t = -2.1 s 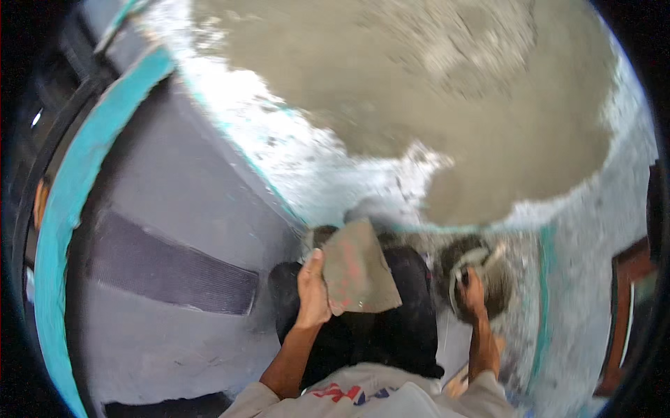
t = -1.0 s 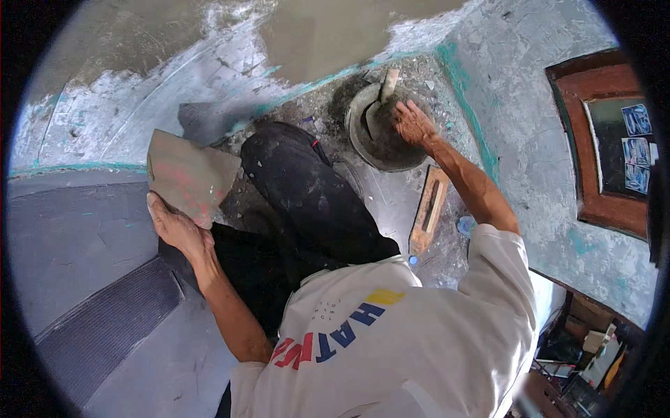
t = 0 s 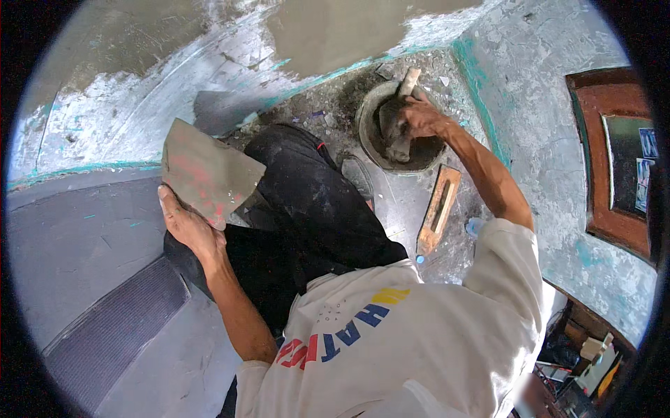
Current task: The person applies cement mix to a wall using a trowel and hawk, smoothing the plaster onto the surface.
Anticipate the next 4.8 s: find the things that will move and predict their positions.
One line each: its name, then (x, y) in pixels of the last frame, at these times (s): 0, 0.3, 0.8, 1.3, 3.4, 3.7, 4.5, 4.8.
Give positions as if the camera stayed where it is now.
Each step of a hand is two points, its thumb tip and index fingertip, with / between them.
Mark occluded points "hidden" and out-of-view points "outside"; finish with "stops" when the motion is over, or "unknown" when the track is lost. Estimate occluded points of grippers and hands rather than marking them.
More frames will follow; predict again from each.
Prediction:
flat plastering sheet with red marks: (209, 172) (236, 157) (398, 134) (389, 142) (328, 135) (326, 132) (228, 113) (212, 71)
small metal scraper trowel: (401, 140) (427, 131) (452, 120) (449, 128) (419, 138) (427, 135) (417, 146) (414, 157)
left hand: (163, 190)/(174, 170) (173, 169)/(190, 144) (356, 100)/(370, 106) (342, 108)/(362, 109) (261, 125)/(284, 111) (254, 139)/(274, 123) (196, 163)/(205, 154) (174, 141)/(185, 137)
right hand: (409, 136)/(408, 125) (442, 133)/(438, 128) (465, 139)/(477, 123) (462, 153)/(469, 142) (457, 160)/(465, 141) (454, 171)/(463, 153) (406, 146)/(420, 118) (251, 181)/(252, 111)

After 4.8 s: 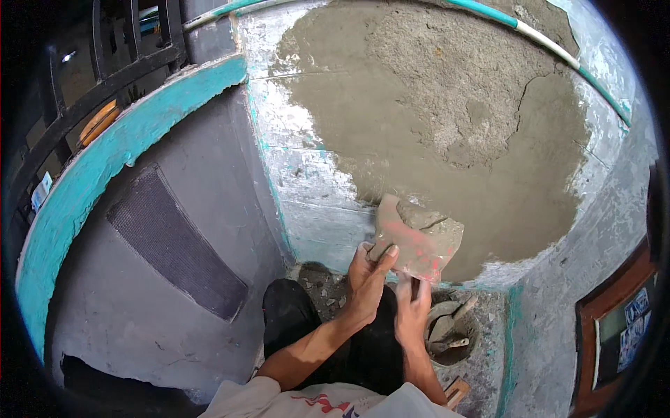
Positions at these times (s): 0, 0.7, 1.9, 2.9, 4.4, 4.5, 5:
flat plastering sheet with red marks: (417, 238) (406, 136) (314, 82) (309, 107) (348, 79) (349, 79) (371, 84)
left hand: (392, 248)/(387, 250) (354, 245)/(348, 234) (336, 264)/(331, 251) (341, 266)/(335, 251) stops
right hand: (396, 286)/(410, 264) (411, 150)/(411, 144) (312, 107)/(308, 91) (320, 126)/(309, 104) (362, 106)/(347, 82) (361, 104)/(344, 80) (381, 120)/(369, 92)

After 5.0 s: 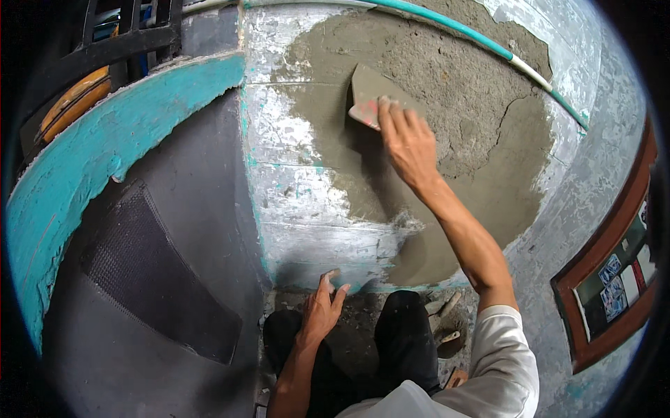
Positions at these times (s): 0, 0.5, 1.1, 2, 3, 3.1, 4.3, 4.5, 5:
flat plastering sheet with red marks: (382, 100) (361, 132) (339, 95) (372, 81) (334, 130) (338, 143) (316, 106) (312, 98) (349, 150)
right hand: (388, 137)/(382, 108) (370, 155)/(359, 130) (359, 114)/(342, 96) (390, 105)/(382, 83) (355, 147)/(336, 126) (364, 156)/(345, 133) (330, 115)/(330, 109) (339, 99)/(331, 90) (365, 158)/(356, 148)

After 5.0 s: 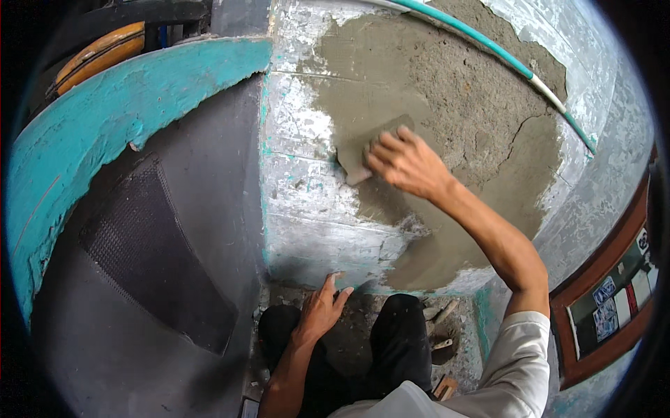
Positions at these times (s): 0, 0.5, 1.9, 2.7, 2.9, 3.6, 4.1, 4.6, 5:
flat plastering sheet with red marks: (368, 148) (345, 104) (400, 56) (331, 121) (362, 39) (370, 38) (306, 97) (389, 120) (325, 163)
right hand: (383, 158)/(376, 147) (366, 120)/(369, 114) (405, 94)/(411, 69) (351, 136)/(341, 117) (375, 71)/(366, 51) (370, 69)/(375, 49) (320, 127)/(318, 102) (377, 160)/(383, 134) (341, 181)/(339, 158)

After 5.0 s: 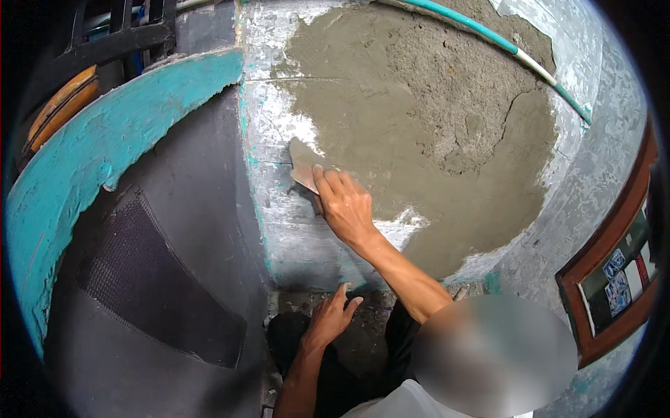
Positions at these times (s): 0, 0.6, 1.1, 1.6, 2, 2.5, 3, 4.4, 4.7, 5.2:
flat plastering sheet with red marks: (312, 167) (330, 119) (345, 73) (328, 40) (347, 25) (352, 186) (406, 257) (343, 297) (352, 300) (354, 281)
small metal scraper trowel: hidden hidden hidden hidden hidden hidden (479, 323) (454, 341) (448, 338) (477, 302)
left hand: (361, 298)/(347, 284) (356, 299)/(343, 286) (356, 298)/(343, 285) (357, 299)/(344, 287) (358, 300)/(345, 286) (353, 303)/(337, 288) (352, 299)/(341, 286) (335, 311)/(329, 303) (325, 311)/(331, 300) (318, 287)/(322, 275)
right hand: (331, 183)/(325, 160) (344, 152)/(339, 130) (347, 118)/(344, 96) (351, 76)/(340, 55) (364, 58)/(355, 44) (365, 206)/(365, 195) (419, 257)/(413, 254) (448, 341)/(448, 338) (443, 336)/(443, 334) (482, 322)/(486, 314)

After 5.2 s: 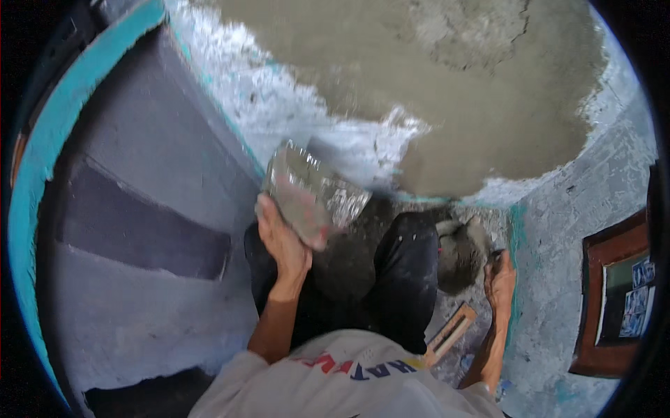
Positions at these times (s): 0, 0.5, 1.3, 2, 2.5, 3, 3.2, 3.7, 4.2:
flat plastering sheet with red marks: (312, 194) (333, 184) (355, 198) (359, 184) (359, 185) (366, 184) (364, 185) (363, 184) (359, 186)
small metal scraper trowel: (483, 241) (411, 222) (399, 158) (441, 45) (456, 68) (451, 35) (437, 20) outside outside
left hand: (263, 201)/(280, 186) (280, 193)/(301, 178) (340, 212)/(337, 195) (344, 189)/(344, 180) stops
right hand: (487, 266)/(494, 257) (435, 259)/(445, 240) (414, 202)/(423, 177) (455, 98)/(450, 66) (468, 121)/(465, 90) (486, 32)/(485, 21) (463, 12)/(475, 14) outside outside

